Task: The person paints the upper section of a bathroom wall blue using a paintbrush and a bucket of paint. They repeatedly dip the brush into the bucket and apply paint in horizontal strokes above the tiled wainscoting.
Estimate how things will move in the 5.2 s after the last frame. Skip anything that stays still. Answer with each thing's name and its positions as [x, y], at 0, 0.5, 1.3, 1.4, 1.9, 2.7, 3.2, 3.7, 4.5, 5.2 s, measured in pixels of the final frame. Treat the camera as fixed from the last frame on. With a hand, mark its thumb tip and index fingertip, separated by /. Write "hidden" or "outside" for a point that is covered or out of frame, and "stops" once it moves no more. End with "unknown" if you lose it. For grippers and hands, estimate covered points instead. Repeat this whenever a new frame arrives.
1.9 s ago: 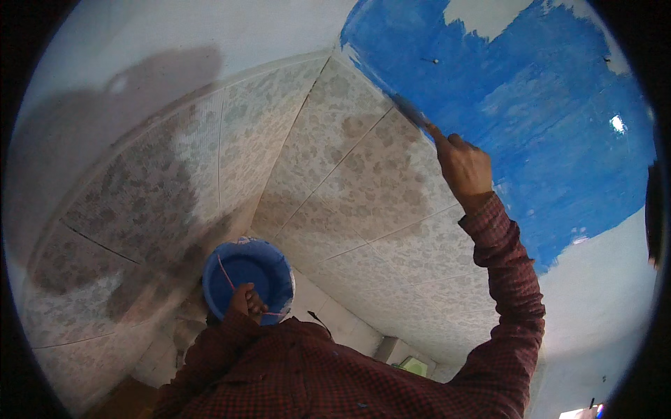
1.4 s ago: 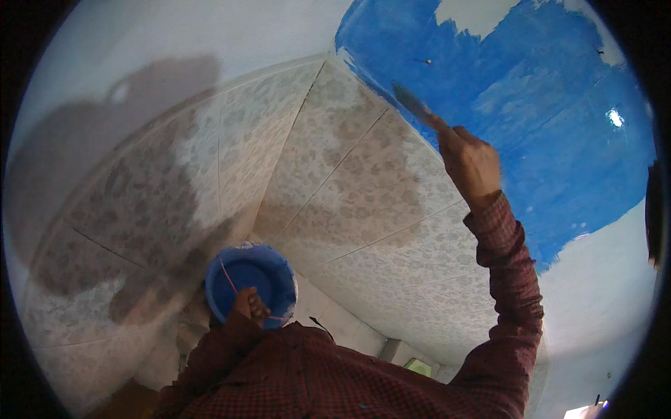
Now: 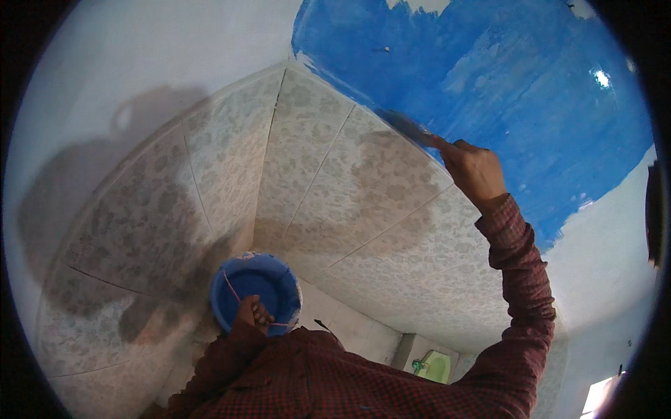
blue paint bucket: [256, 295] [259, 291] [261, 292] [265, 289] [271, 289] [276, 289] [280, 292] [277, 294] [266, 291] [264, 291]
paintbrush with red-tipped handle: [417, 134] [448, 157] [461, 172] [466, 174] [485, 203] [513, 232] [514, 233] [521, 256] [498, 181] [504, 180]
left hand: [256, 294]/[252, 308] [258, 291]/[253, 304] [259, 291]/[252, 304] [261, 289]/[254, 301] [266, 288]/[258, 300] [268, 287]/[259, 300] [265, 288]/[257, 300] [265, 292]/[257, 301] [256, 284]/[247, 296] [257, 283]/[247, 295]
right hand: [449, 154]/[436, 135] [478, 182]/[468, 164] [486, 197]/[479, 178] [490, 204]/[483, 184] [505, 233]/[503, 215] [526, 260]/[527, 246] [523, 263]/[527, 249] [521, 282]/[527, 272] [521, 197]/[514, 194] [523, 198]/[513, 186]

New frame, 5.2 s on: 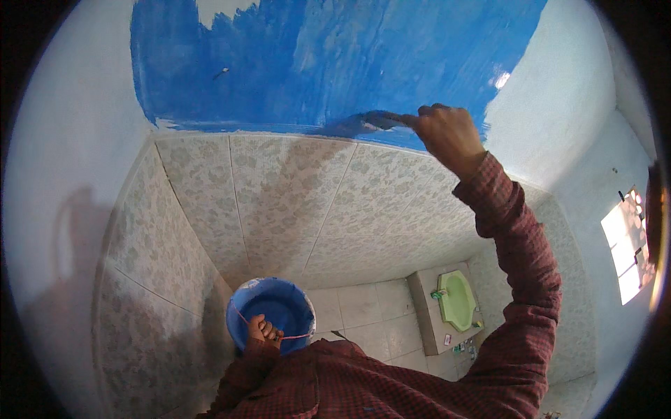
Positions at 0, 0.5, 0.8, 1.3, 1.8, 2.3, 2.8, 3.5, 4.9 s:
paintbrush with red-tipped handle: [396, 119] [398, 127] [399, 108] [387, 122] [395, 129] [431, 123] [444, 163] [329, 147] [395, 123]
left hand: [262, 315]/[259, 328] [263, 315]/[261, 327] [263, 315]/[262, 328] [264, 313]/[261, 327] [264, 313]/[261, 327] [263, 313]/[260, 327] [255, 312]/[253, 324] [252, 313]/[249, 324] [239, 313]/[238, 324]
right hand: [423, 124]/[408, 119] [429, 130]/[419, 128] [432, 111]/[423, 109] [419, 124]/[403, 120] [430, 137]/[410, 128] [458, 143]/[455, 132] [439, 188]/[436, 182] [339, 176]/[339, 166] [420, 148]/[409, 137]

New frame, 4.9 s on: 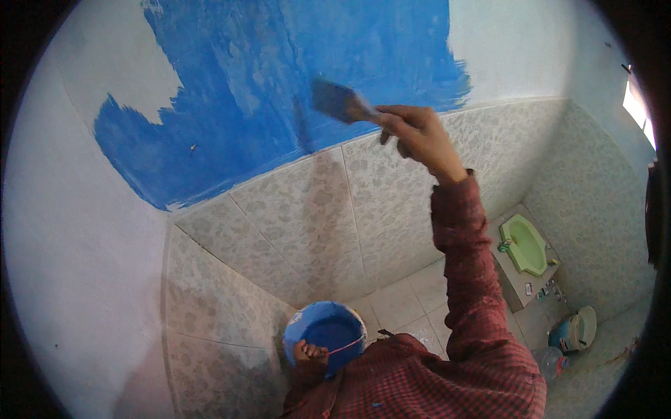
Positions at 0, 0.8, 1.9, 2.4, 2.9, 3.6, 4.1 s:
blue paint bucket: [325, 338] [324, 340] [318, 344] [338, 332] [359, 324] [368, 321] [367, 299]
paintbrush with red-tipped handle: [354, 108] [337, 95] [435, 102] [415, 110] [431, 113] [397, 234] [368, 292]
left hand: [302, 341]/[303, 351] [301, 341]/[301, 352] [296, 342]/[295, 353] [325, 341]/[323, 350] [355, 339]/[346, 336] [368, 327]/[372, 334] [372, 309]/[379, 320]
right hand: [387, 118]/[378, 113] [367, 95]/[360, 93] [453, 112]/[448, 108] [440, 117]/[433, 115] [460, 122]/[452, 118] [421, 228]/[411, 223] [377, 287]/[374, 287]

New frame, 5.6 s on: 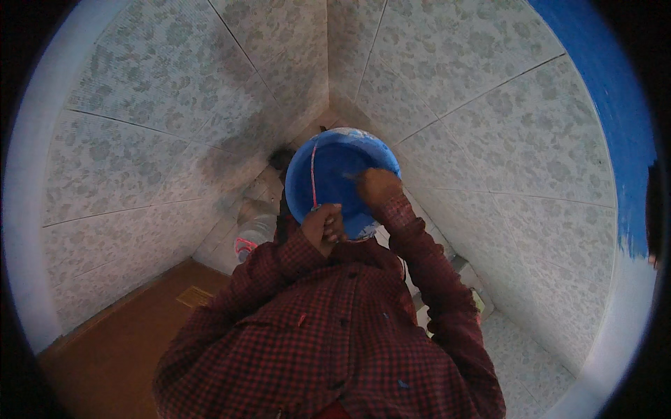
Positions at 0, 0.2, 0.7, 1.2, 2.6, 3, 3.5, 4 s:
blue paint bucket: [343, 184] [343, 183] [346, 180] [342, 180] [334, 172] [324, 168] [317, 166] [304, 160]
paintbrush with red-tipped handle: [356, 178] [358, 176] [360, 190] [364, 183] [378, 188] [372, 185] [363, 183] [349, 161]
left hand: [337, 204]/[325, 222] [337, 202]/[324, 218] [339, 191]/[326, 206] [338, 184]/[329, 198] [328, 172]/[320, 186] [322, 163]/[313, 178] [319, 155]/[310, 169] [313, 142]/[304, 156]
right hand: [362, 181]/[364, 183] [363, 181]/[364, 184] [360, 193]/[361, 193] [365, 189]/[370, 191] [384, 193]/[387, 194] [378, 192]/[376, 187] [370, 188]/[358, 177] [346, 169]/[351, 158]

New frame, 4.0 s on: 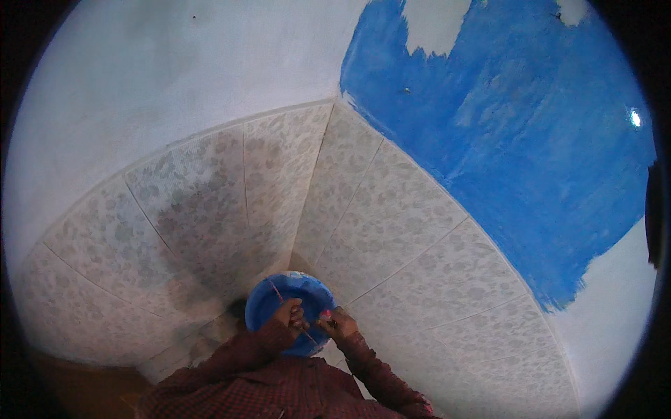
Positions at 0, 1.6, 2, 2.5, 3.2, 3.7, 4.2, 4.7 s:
blue paint bucket: [290, 313] [269, 269] stops
paintbrush with red-tipped handle: [322, 318] [301, 289] [321, 278] [396, 135] [373, 74] [367, 64] [411, 21] [420, 23]
left hand: [300, 301]/[291, 311] [285, 259]/[271, 265] [286, 265]/[272, 272] [283, 265]/[270, 270] [285, 267]/[273, 274] [285, 268]/[278, 270] [287, 264]/[276, 270] [284, 278]/[285, 272]
right hand: [320, 324]/[323, 316] [301, 287]/[305, 287] [333, 277]/[332, 280] [417, 130]/[418, 137] [370, 69]/[382, 68] [363, 59]/[375, 51] [408, 13]/[423, 14] [425, 16]/[433, 14]

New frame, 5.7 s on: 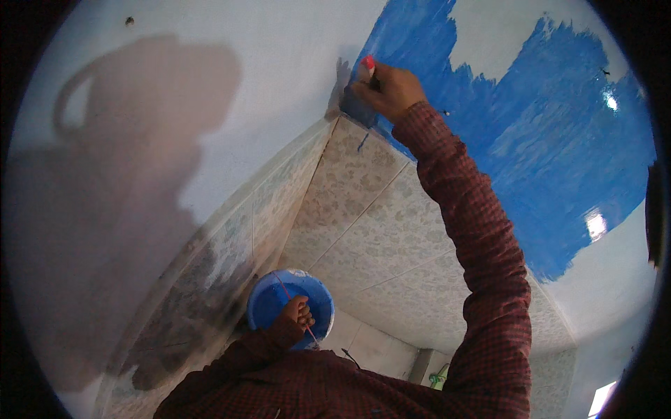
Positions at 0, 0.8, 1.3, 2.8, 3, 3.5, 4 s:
paintbrush with red-tipped handle: [363, 92] [419, 16] outside [426, 102] [476, 58] [494, 16] [504, 50]
right hand: [357, 87]/[371, 79] outside [409, 2]/outside [427, 115]/[427, 101] [479, 49]/[483, 49] [498, 28]/[497, 14] [509, 46]/[513, 44]

